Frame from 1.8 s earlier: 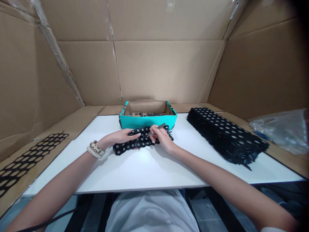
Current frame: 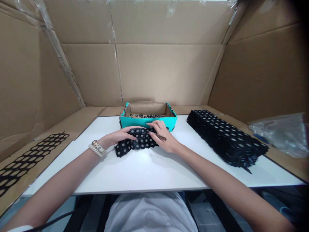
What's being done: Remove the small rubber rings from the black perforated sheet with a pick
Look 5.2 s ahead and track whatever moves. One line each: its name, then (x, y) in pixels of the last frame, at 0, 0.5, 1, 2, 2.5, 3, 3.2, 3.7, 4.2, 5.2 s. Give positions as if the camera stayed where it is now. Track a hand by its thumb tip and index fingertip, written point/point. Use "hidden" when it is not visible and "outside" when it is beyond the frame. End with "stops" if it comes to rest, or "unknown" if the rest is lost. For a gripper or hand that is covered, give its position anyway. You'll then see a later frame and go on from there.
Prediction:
thin metal pick: (158, 136) (158, 136) (157, 140) (157, 142) (157, 142) (156, 142) (156, 142) hidden hidden (155, 140)
left hand: (137, 140)/(143, 128) (139, 139)/(143, 129) (142, 134)/(143, 135) (143, 134)/(141, 135) (142, 134)/(141, 134) (144, 137)/(140, 136) (144, 136)/(140, 138) (143, 135)/(139, 140) (143, 134)/(138, 139) (141, 140)/(135, 139)
right hand: (151, 132)/(147, 126) (150, 133)/(152, 135) (150, 135)/(150, 137) (150, 137)/(150, 139) (150, 137)/(150, 139) (149, 137)/(150, 139) (149, 137)/(150, 139) (145, 136)/(149, 137) (146, 134)/(148, 135) (146, 137)/(149, 143)

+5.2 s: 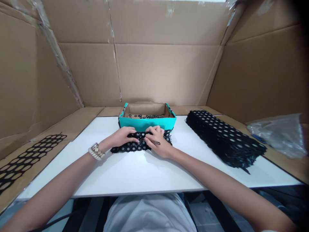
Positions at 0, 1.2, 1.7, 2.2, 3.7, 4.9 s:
thin metal pick: (154, 141) hidden hidden (155, 143) (153, 142) (163, 142)
left hand: (140, 141)/(134, 139) (141, 140)/(132, 141) (141, 140)/(132, 141) (139, 148)/(133, 145) (142, 143)/(132, 144) (140, 152)/(136, 155)
right hand: (145, 138)/(148, 144) (144, 141)/(147, 143) (143, 138)/(145, 139) (146, 141)/(149, 147) (145, 140)/(149, 144) (151, 135)/(143, 134)

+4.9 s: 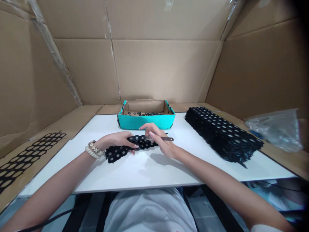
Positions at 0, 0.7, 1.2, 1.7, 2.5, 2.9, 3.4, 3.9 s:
thin metal pick: (162, 139) (150, 139) (149, 141) (146, 144) (154, 135) stops
left hand: (139, 148)/(135, 151) (134, 146)/(131, 149) (137, 145)/(134, 148) (136, 142)/(132, 144) (137, 134)/(136, 134) stops
right hand: (150, 131)/(142, 131) (142, 140)/(142, 145) (143, 141)/(143, 148) (141, 143)/(142, 148) (147, 132)/(145, 137) (146, 132)/(144, 131) (145, 133)/(144, 131) (147, 134)/(142, 126)

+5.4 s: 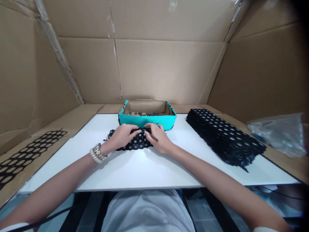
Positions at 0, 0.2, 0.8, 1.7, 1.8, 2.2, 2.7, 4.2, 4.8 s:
thin metal pick: (152, 137) (154, 136) (153, 138) (153, 141) (153, 141) (154, 143) (158, 139) (153, 148) (154, 145)
left hand: (141, 130)/(137, 135) (139, 129)/(135, 134) (141, 136)/(131, 136) (140, 136)/(130, 138) (140, 135)/(131, 137) (141, 143)/(135, 140) (142, 144)/(136, 143) (142, 145)/(140, 143) (143, 140)/(140, 141)
right hand: (145, 132)/(145, 130) (148, 132)/(149, 140) (146, 135)/(149, 142) (142, 137)/(144, 138) (142, 137)/(145, 138) (145, 138)/(148, 143) (150, 136)/(154, 145) (146, 143)/(150, 144) (145, 139)/(148, 139)

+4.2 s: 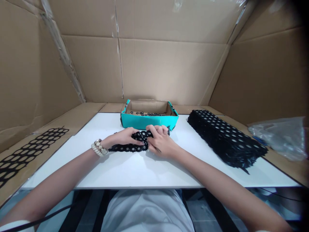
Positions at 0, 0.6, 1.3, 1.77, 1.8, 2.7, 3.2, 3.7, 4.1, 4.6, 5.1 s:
thin metal pick: (154, 148) (156, 145) (157, 141) (166, 135) (164, 135) (160, 133) (159, 138) (157, 139) (157, 137) (158, 135) (162, 135)
left hand: (144, 144)/(142, 142) (145, 139)/(141, 140) (145, 146)/(139, 147) (144, 146)/(138, 145) (143, 146)/(138, 145) (141, 143)/(134, 143) (141, 144)/(138, 143) (141, 144)/(134, 142) (142, 143)/(139, 143) (143, 142)/(135, 142) (145, 139)/(138, 138)
right hand: (148, 143)/(152, 143) (147, 139)/(149, 138) (149, 138)/(153, 142) (158, 129)/(151, 135) (159, 127)/(150, 132) (153, 133)/(154, 131) (153, 140)/(150, 136) (151, 142)/(149, 138) (150, 138)/(152, 128) (150, 137)/(158, 138) (151, 133)/(152, 144)

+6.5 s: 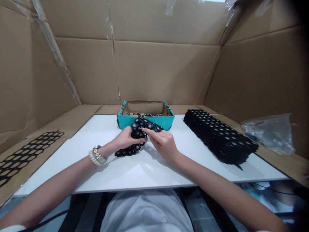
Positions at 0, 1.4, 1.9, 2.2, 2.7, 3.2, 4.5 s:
thin metal pick: hidden (158, 118) (159, 123) (162, 128) hidden hidden (159, 136)
left hand: (147, 140)/(139, 139) (143, 128)/(145, 127) (144, 129)/(147, 128) (143, 130)/(146, 128) (143, 129)/(139, 135) (142, 127)/(138, 134) (143, 134)/(135, 138)
right hand: (150, 137)/(142, 130) (150, 117)/(155, 122) (150, 122)/(154, 127) (150, 126)/(154, 131) (146, 129)/(147, 134) (145, 124)/(145, 130) (147, 133)/(151, 140)

